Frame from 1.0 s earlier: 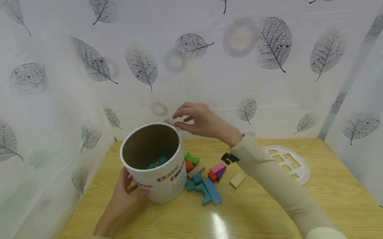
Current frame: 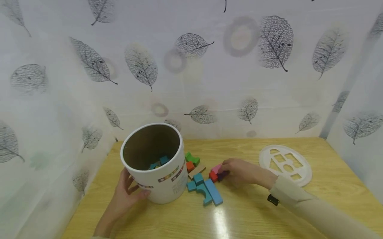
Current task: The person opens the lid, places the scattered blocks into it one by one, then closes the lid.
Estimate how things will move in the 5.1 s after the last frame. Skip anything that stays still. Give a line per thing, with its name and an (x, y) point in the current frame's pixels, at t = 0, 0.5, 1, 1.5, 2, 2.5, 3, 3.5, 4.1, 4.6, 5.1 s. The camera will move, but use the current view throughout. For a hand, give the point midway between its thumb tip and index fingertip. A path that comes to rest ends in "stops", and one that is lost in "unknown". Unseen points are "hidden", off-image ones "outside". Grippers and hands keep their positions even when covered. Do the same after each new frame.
purple block: (223, 175) (226, 178) (226, 180) (227, 180) (231, 164) (233, 144) (224, 136) (196, 128) (158, 133) (151, 137) hidden
right hand: (222, 178) (224, 180) (223, 180) (223, 181) (227, 165) (229, 146) (220, 137) (192, 130) (154, 135) (146, 138) (146, 138)

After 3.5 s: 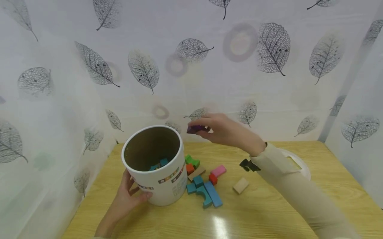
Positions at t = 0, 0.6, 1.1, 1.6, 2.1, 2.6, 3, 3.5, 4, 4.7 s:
purple block: (196, 129) (159, 134) (152, 137) hidden hidden hidden hidden hidden hidden hidden
right hand: (192, 132) (155, 136) (147, 139) (147, 139) (161, 136) (191, 144) (225, 169) (242, 188) (237, 194) (238, 186)

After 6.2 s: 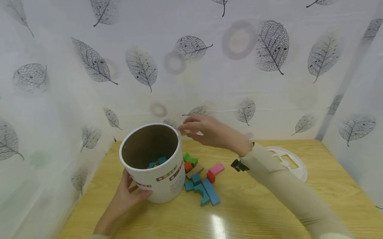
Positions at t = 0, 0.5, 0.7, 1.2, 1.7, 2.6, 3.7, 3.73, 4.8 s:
short plain wooden block: (188, 131) (159, 134) (153, 137) (150, 140) (149, 141) (148, 166) stops
pink block: (216, 169) (216, 169) (216, 169) (216, 169) (216, 169) (216, 169) (220, 172) (220, 172) (223, 175)
right hand: (183, 135) (156, 136) (150, 139) (147, 142) (147, 143) (182, 134) (218, 175) (219, 175) (222, 178)

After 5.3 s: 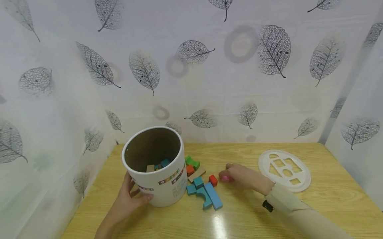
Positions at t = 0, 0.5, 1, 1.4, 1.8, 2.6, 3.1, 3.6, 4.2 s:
pink block: (226, 179) (224, 160) (222, 152) (212, 140) (197, 133) (162, 134) (150, 138) (150, 139) hidden
right hand: (224, 181) (222, 162) (219, 154) (211, 143) (196, 135) (160, 135) (147, 140) (147, 141) (158, 136)

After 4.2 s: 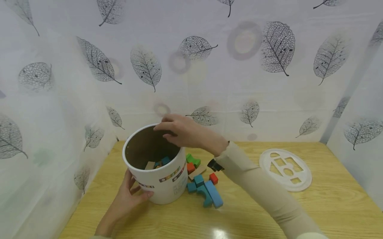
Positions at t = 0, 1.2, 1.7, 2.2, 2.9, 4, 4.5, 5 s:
red block: (214, 179) (214, 179) (215, 180) (222, 181) (223, 176) (208, 137) (198, 132) (171, 133)
right hand: (159, 134) (212, 172) (213, 185) (220, 186) (220, 181) (205, 142) (194, 138) (167, 138)

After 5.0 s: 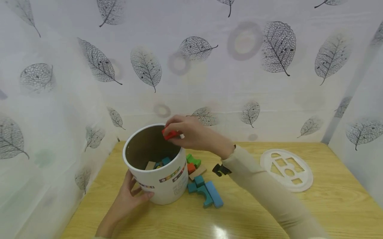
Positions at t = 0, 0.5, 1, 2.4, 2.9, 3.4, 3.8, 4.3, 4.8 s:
red block: (171, 134) (156, 136) (155, 135) hidden hidden hidden hidden hidden hidden
long light blue block: (214, 194) (214, 194) (214, 194) (220, 194) (230, 194) (231, 193) (233, 179) (237, 160) (227, 150)
right hand: (167, 139) (152, 141) (151, 139) (222, 196) (227, 196) (231, 196) (233, 182) (236, 165) (228, 155)

